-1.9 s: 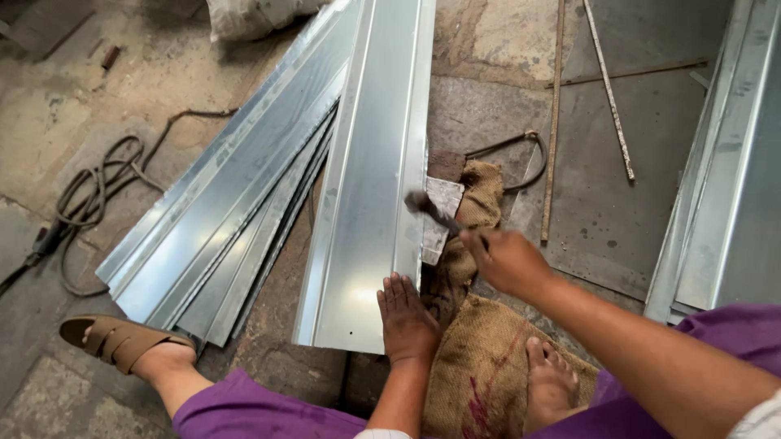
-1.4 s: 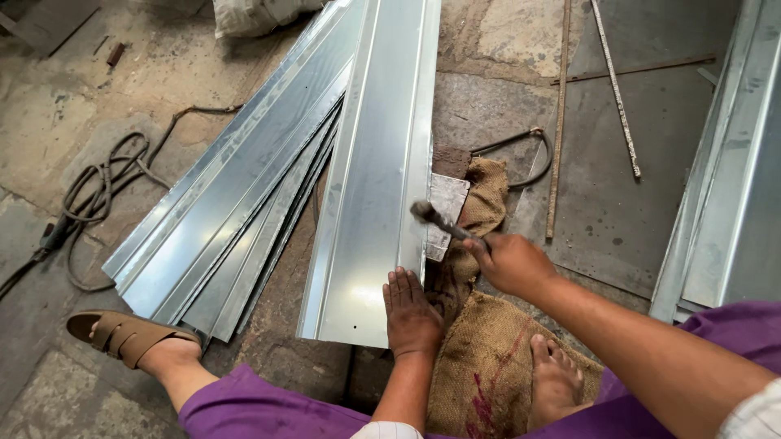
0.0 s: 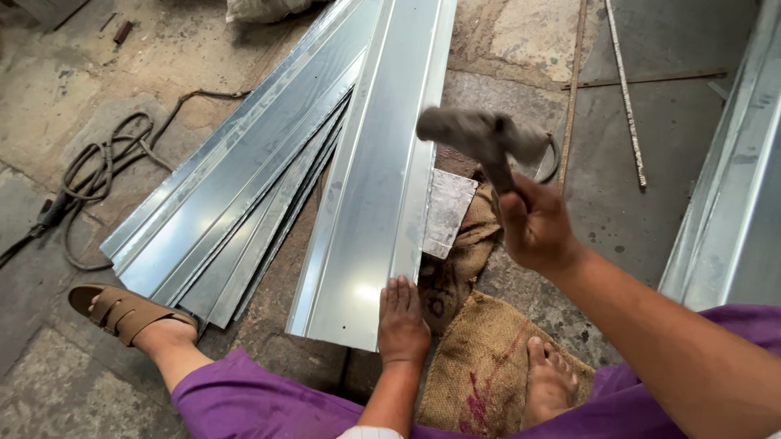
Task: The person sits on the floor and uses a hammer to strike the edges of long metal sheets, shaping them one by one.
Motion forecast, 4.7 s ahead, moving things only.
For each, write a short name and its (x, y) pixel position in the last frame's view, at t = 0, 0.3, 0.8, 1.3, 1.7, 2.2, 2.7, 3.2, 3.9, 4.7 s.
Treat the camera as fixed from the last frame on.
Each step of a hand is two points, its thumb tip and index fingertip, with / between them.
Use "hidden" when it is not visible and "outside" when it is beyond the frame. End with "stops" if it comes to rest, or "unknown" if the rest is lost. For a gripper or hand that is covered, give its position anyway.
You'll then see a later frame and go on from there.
ball-peen hammer: (494, 159) (447, 184) (448, 200) (445, 197) (453, 172) (451, 191) (459, 111) (563, 90) (636, 154) (603, 164)
long ribbed galvanized metal sheet: (384, 149) (382, 152) (383, 155) (385, 151) (389, 152) (390, 156) (394, 156) (382, 177) (397, 214) (378, 218)
left hand: (410, 308)/(407, 278) (410, 324)/(409, 290) (407, 330)/(406, 301) (407, 335)/(405, 304) (401, 351)/(401, 321) (391, 358)/(393, 328) (368, 346)/(375, 318) (325, 341)/(337, 302) (389, 370)/(401, 333) (410, 284)/(410, 250)
right hand: (499, 206)/(495, 215) (463, 210)/(479, 237) (466, 224)/(478, 244) (468, 218)/(478, 232) (470, 197)/(479, 221) (470, 210)/(477, 227) (477, 149)/(482, 184) (523, 122)/(529, 161) (589, 169)/(603, 207) (568, 173)/(576, 191)

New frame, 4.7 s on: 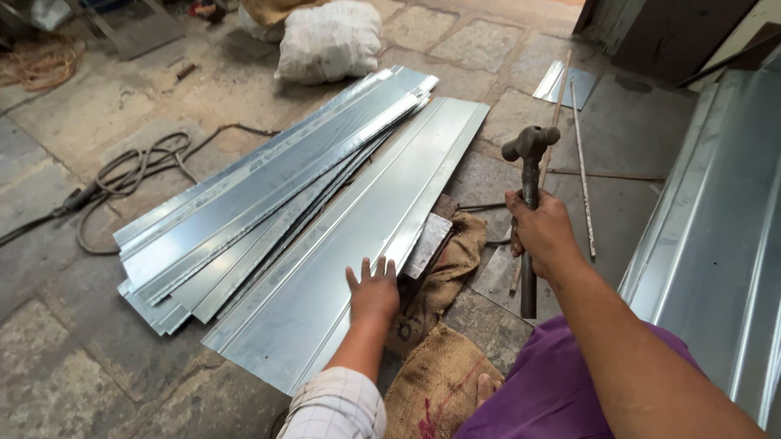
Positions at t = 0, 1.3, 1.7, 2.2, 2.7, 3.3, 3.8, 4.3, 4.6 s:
ball-peen hammer: (530, 189) (516, 203) (499, 224) (528, 183) (434, 156) (463, 133) (452, 160) (426, 191) (497, 220)
long ribbed galvanized metal sheet: (369, 226) (381, 227) (383, 216) (371, 220) (377, 223) (377, 225) (375, 227) (373, 227) (383, 220)
left hand: (384, 284)/(389, 258) (365, 326)/(365, 287) (352, 297)/(369, 269) (365, 287)/(378, 264) (368, 287)/(379, 264) (368, 286)/(379, 263) (364, 288)/(376, 265) (361, 292)/(373, 266) (361, 296)/(371, 272)
right hand: (507, 192)/(512, 207) (496, 213)/(502, 223) (484, 234)/(491, 238) (515, 163)/(522, 141) (434, 194)/(438, 187) (445, 183)/(451, 191) (456, 210)/(459, 205) (439, 228)/(440, 222) (438, 241)/(440, 226)

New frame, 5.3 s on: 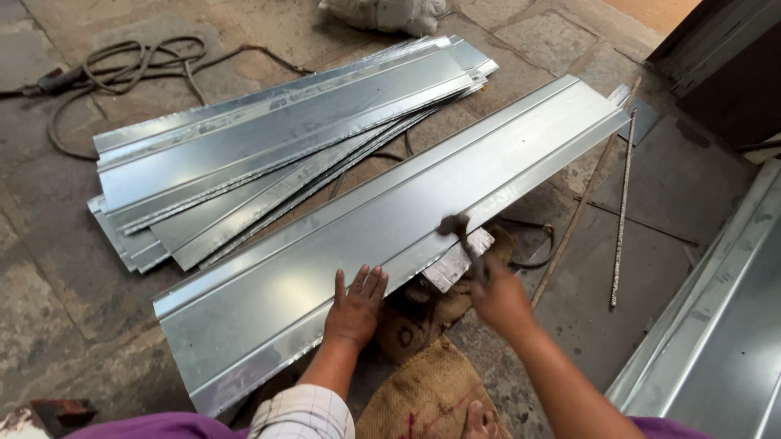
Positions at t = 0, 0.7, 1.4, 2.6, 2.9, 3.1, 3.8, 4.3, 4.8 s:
ball-peen hammer: (467, 248) (532, 170) (689, 240) (593, 247) (516, 190) (659, 244) (481, 243) (599, 242) (609, 202)
long ribbed galvanized metal sheet: (403, 226) (401, 228) (407, 225) (423, 213) (401, 231) (401, 229) (399, 223) (387, 234) (371, 233)
left hand: (366, 298)/(384, 271) (358, 301)/(379, 273) (349, 308)/(371, 278) (340, 314)/(363, 277) (321, 322)/(345, 283) (323, 324)/(344, 287) (323, 318)/(344, 278) (326, 322)/(353, 283) (338, 315)/(363, 282)
right hand: (475, 281)/(477, 271) (526, 216)/(532, 212) (548, 223)/(556, 220) (542, 231)/(543, 234) (519, 239)/(521, 224) (579, 223)/(580, 229) (494, 269)/(499, 256) (538, 229)/(535, 230) (588, 229)/(553, 228)

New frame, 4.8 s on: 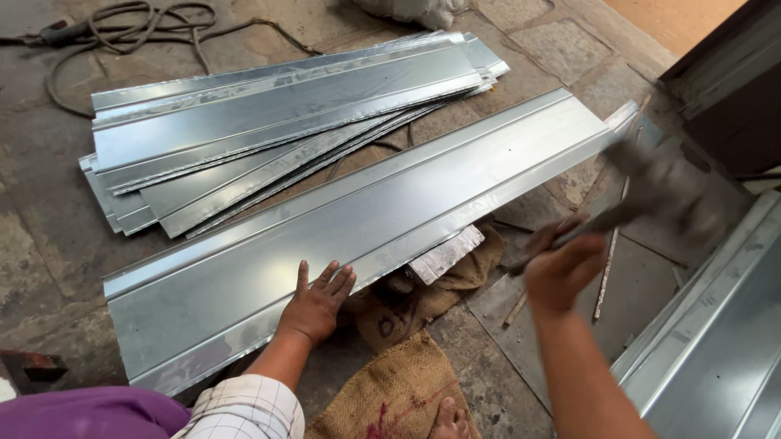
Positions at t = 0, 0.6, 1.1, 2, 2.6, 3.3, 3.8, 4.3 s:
ball-peen hammer: (610, 217) (590, 230) (602, 204) (476, 215) (489, 211) (469, 247) (438, 262) (607, 265)
long ribbed galvanized metal sheet: (366, 226) (362, 230) (360, 231) (366, 229) (372, 227) (377, 219) (390, 214) (414, 183)
left hand: (324, 305)/(353, 275) (341, 298)/(363, 274) (342, 298)/(365, 273) (351, 298)/(373, 275) (353, 299)/(373, 275) (354, 297)/(377, 273) (351, 296)/(377, 272) (360, 281)/(384, 250)
right hand: (586, 243)/(550, 238) (560, 247)/(534, 250) (568, 237)/(539, 239) (483, 243)/(485, 246) (492, 240)/(487, 260) (474, 269)/(471, 283) (452, 279)/(456, 304) (602, 277)/(587, 312)

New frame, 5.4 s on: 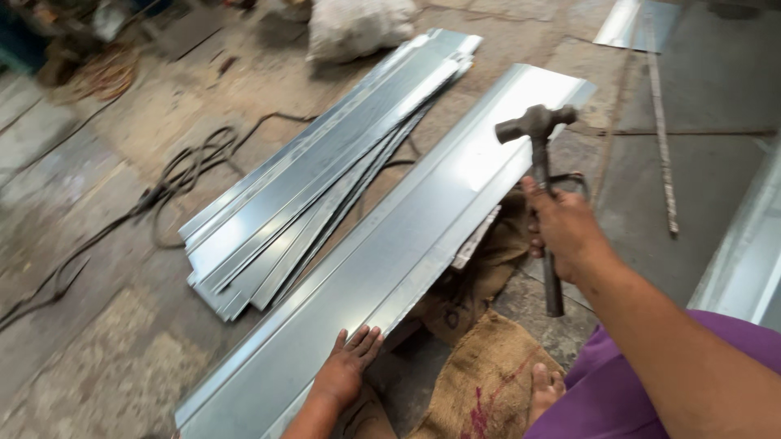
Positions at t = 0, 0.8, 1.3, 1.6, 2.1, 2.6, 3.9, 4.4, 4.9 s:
ball-peen hammer: (541, 171) (509, 193) (500, 211) (475, 215) (474, 211) (532, 152) (470, 235) (496, 216) (530, 222)
long ribbed galvanized metal sheet: (390, 254) (375, 282) (379, 277) (395, 270) (389, 240) (383, 239) (389, 252) (394, 252) (396, 253)
left hand: (353, 363)/(380, 334) (332, 419)/(355, 381) (330, 271)/(316, 270) (344, 245)/(327, 255) (365, 185)/(357, 203) (365, 180)/(363, 197) (357, 194)/(352, 212) (359, 198)/(353, 217) (359, 206)/(353, 224)
right hand: (524, 181)/(533, 210) (497, 200)/(506, 225) (489, 220)/(499, 242) (476, 231)/(483, 252) (472, 226)/(493, 244) (574, 167)/(537, 170) (468, 249)/(484, 251) (487, 229)/(470, 225) (516, 240)/(489, 228)

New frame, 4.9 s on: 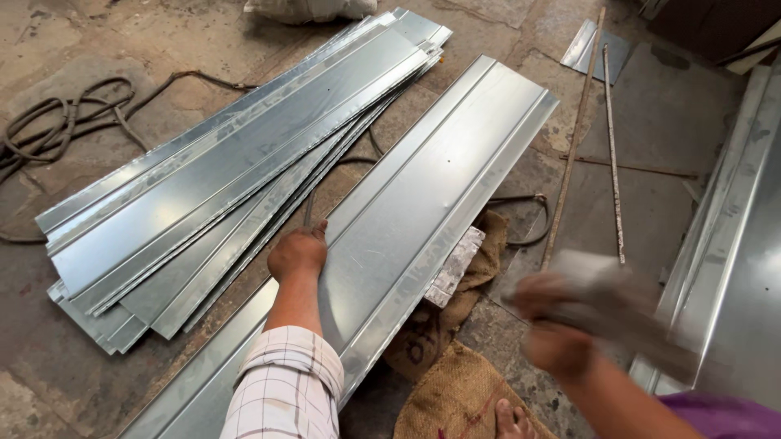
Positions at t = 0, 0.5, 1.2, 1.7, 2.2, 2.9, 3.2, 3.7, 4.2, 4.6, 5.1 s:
ball-peen hammer: (598, 311) (665, 303) (458, 280) (478, 260) (493, 281) (459, 246) (612, 314) (583, 278) (574, 258) (448, 260) (479, 227)
long ribbed galvanized metal sheet: (364, 280) (364, 275) (359, 270) (358, 262) (361, 264) stops
left hand: (321, 222)/(308, 241) (315, 225)/(303, 243) (310, 225)/(296, 243) (306, 227)/(293, 251) (306, 231)/(294, 255) (307, 233)/(290, 252) (308, 236)/(291, 257) (305, 236)/(289, 257) (306, 234)/(291, 257) (308, 237)/(292, 259) (306, 229)/(290, 254)
right hand: (584, 334)/(533, 303) (674, 318)/(597, 306) (459, 289)/(474, 317) (474, 262)/(469, 268) (487, 281)/(473, 284) (471, 263)/(481, 293) (538, 282)/(505, 256) (576, 290)/(520, 286) (561, 278)/(516, 257) (471, 285)/(478, 308) (492, 266)/(487, 303)

